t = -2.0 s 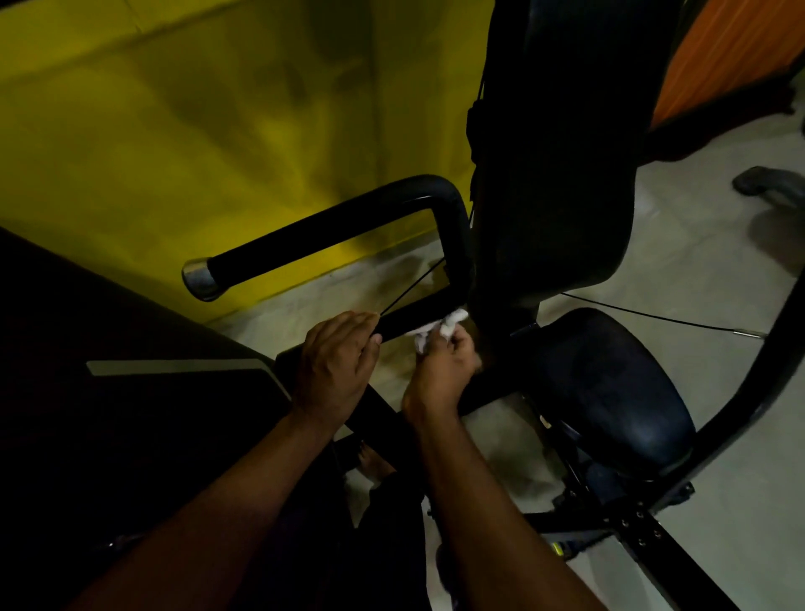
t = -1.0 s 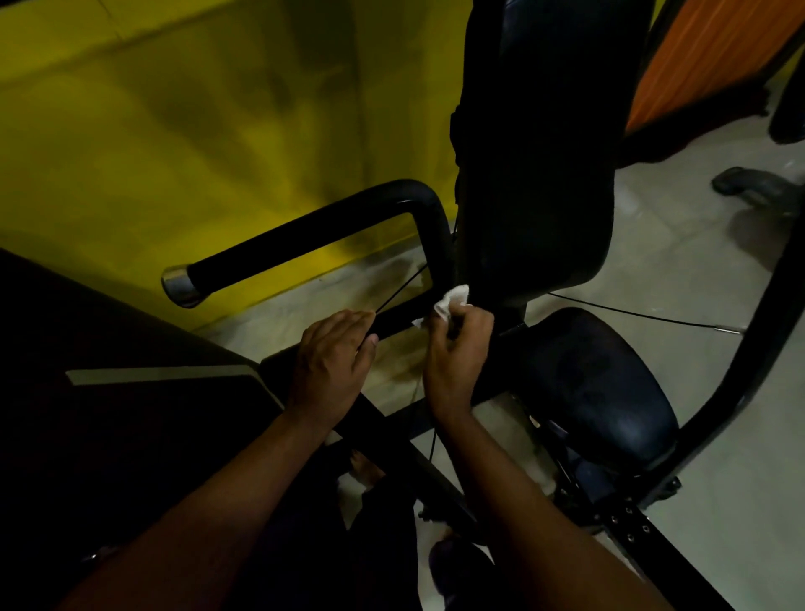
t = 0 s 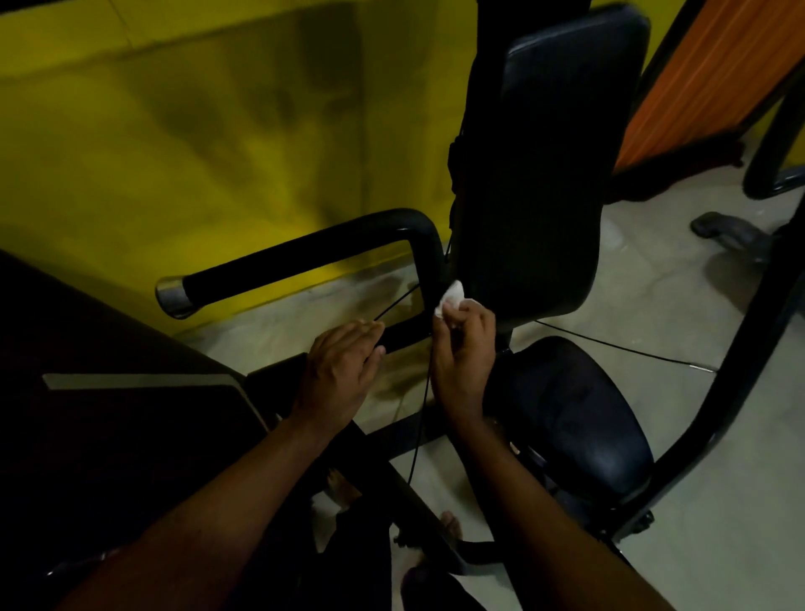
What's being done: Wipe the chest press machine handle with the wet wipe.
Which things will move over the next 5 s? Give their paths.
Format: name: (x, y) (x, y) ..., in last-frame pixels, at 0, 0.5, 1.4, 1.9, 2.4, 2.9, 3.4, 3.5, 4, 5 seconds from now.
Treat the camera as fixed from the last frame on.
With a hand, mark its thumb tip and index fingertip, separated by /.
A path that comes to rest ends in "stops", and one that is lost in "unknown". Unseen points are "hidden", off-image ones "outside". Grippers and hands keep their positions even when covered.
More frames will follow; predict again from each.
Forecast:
white wet wipe: (450, 297) (450, 293) (451, 246) (413, 281) (441, 285) (442, 270) (449, 233) (446, 217) (454, 301) (448, 271)
right hand: (441, 308)/(446, 298) (429, 314)/(424, 296) (452, 253)/(437, 253) (425, 304)/(420, 279) (431, 302)/(420, 278) (446, 271)/(450, 254) (445, 241)/(429, 231) (447, 238)/(429, 226) (447, 297)/(439, 287) (417, 291)/(410, 279)

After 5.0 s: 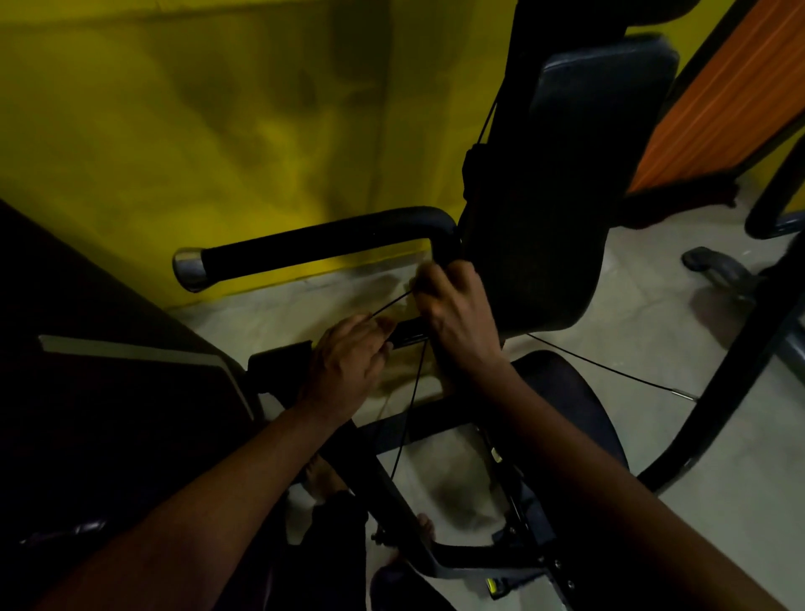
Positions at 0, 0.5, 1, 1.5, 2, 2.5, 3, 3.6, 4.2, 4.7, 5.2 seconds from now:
white wet wipe: (460, 278) (460, 260) (461, 245) (467, 225) (455, 242) (410, 218) (406, 197) (392, 194) (426, 250) (392, 249) (357, 197)
left hand: (382, 345)/(384, 322) (384, 341)/(386, 320) (384, 342)/(386, 321) (384, 342)/(385, 323) (384, 342)/(384, 324) (257, 288)/(235, 248) (207, 276)/(193, 244) (210, 272)/(201, 242) stops
right hand: (428, 295)/(422, 282) (464, 271)/(471, 250) (455, 242)/(437, 238) (462, 239)/(449, 227) (441, 254)/(452, 254) (411, 237)/(412, 223) (413, 229)/(402, 204) (406, 197)/(400, 200) (400, 245)/(404, 235) (381, 250)/(375, 248) (378, 228)/(369, 207)

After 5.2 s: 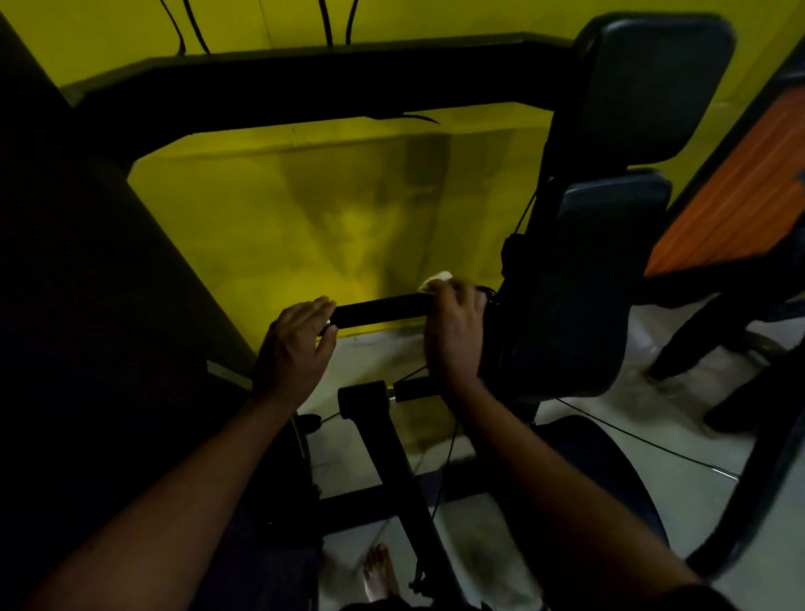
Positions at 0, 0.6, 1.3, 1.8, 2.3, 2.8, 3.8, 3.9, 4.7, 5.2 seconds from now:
white wet wipe: (436, 280) (431, 279) (425, 278) (437, 304) (445, 323) (438, 321) (400, 294) (407, 287) (426, 291) (438, 293)
right hand: (449, 301)/(444, 287) (459, 280)/(465, 286) (444, 303)/(427, 289) (432, 315)/(440, 304) (425, 328)/(434, 317) (424, 322)/(423, 315) (411, 318)/(408, 299) (417, 309)/(409, 289) (417, 286)/(417, 277) (439, 316)/(441, 302)

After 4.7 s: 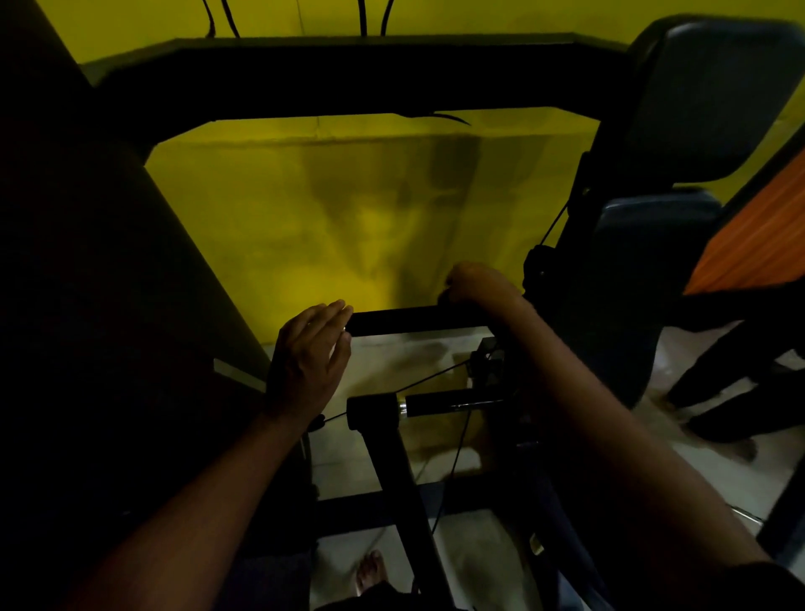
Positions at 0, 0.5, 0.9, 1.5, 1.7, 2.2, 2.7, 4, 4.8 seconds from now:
white wet wipe: (447, 305) (460, 308) (436, 335) (432, 340) (424, 328) (401, 304) hidden (399, 340) (376, 310)
right hand: (436, 297)/(436, 287) (459, 333)/(462, 317) (433, 336)/(437, 320) (414, 336)/(416, 339) (406, 339)/(408, 337) (403, 318)/(398, 316) (396, 304)/(401, 297) (390, 339)/(395, 328) (388, 326)/(391, 315)

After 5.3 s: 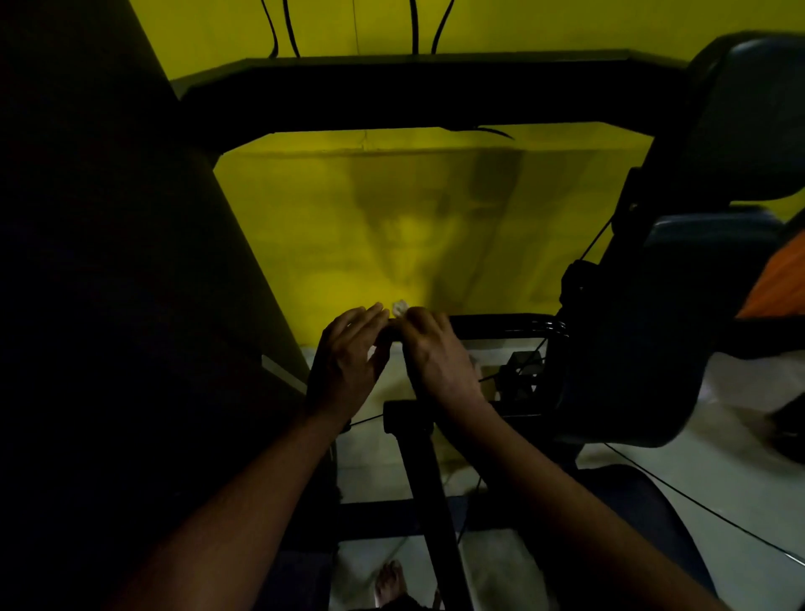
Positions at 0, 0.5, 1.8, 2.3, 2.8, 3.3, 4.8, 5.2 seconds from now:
white wet wipe: (399, 309) hidden (430, 343) (405, 309) (451, 297) (588, 420) hidden hidden
left hand: (383, 334)/(380, 311) (383, 335)/(378, 309) (383, 334)/(378, 310) (380, 336)/(377, 313) (382, 338)/(382, 318) (486, 414)/(484, 386) unknown
right hand: (413, 332)/(403, 323) (395, 322)/(403, 320) (418, 339)/(423, 321) (404, 335)/(406, 319) (456, 295)/(468, 300) (583, 419)/(590, 419) unknown

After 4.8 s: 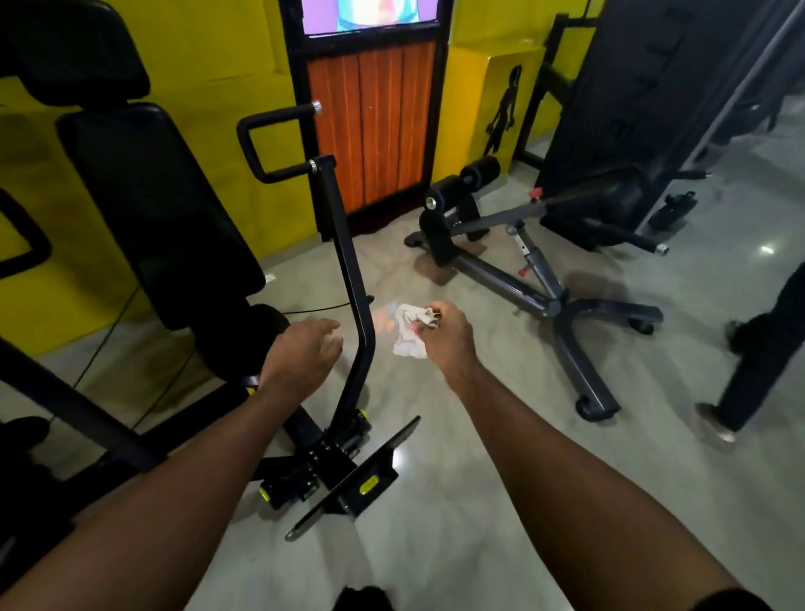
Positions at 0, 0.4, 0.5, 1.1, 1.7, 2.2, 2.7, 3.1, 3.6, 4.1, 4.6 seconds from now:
white wet wipe: (413, 329) (421, 263) (423, 246) (357, 152) (294, 111) (242, 107) (254, 107) (253, 133) (255, 114) (246, 110) (243, 115)
left hand: (337, 335)/(338, 322) (358, 282)/(350, 275) (362, 269)/(355, 264) (330, 174)/(315, 170) (272, 129)/(257, 125) (240, 128)/(232, 125) (241, 124)/(231, 125) (239, 126)/(230, 124) (238, 127)/(230, 124) (240, 125)/(232, 122) (242, 120)/(234, 120)
right hand: (416, 317)/(424, 313) (430, 256)/(431, 256) (428, 241)/(430, 244) (359, 154)/(358, 151) (301, 111)/(298, 110) (248, 114)/(238, 110) (257, 117)/(253, 114) (253, 132)/(248, 127) (254, 117)/(254, 115) (259, 115)/(249, 114) (250, 109)/(250, 116)

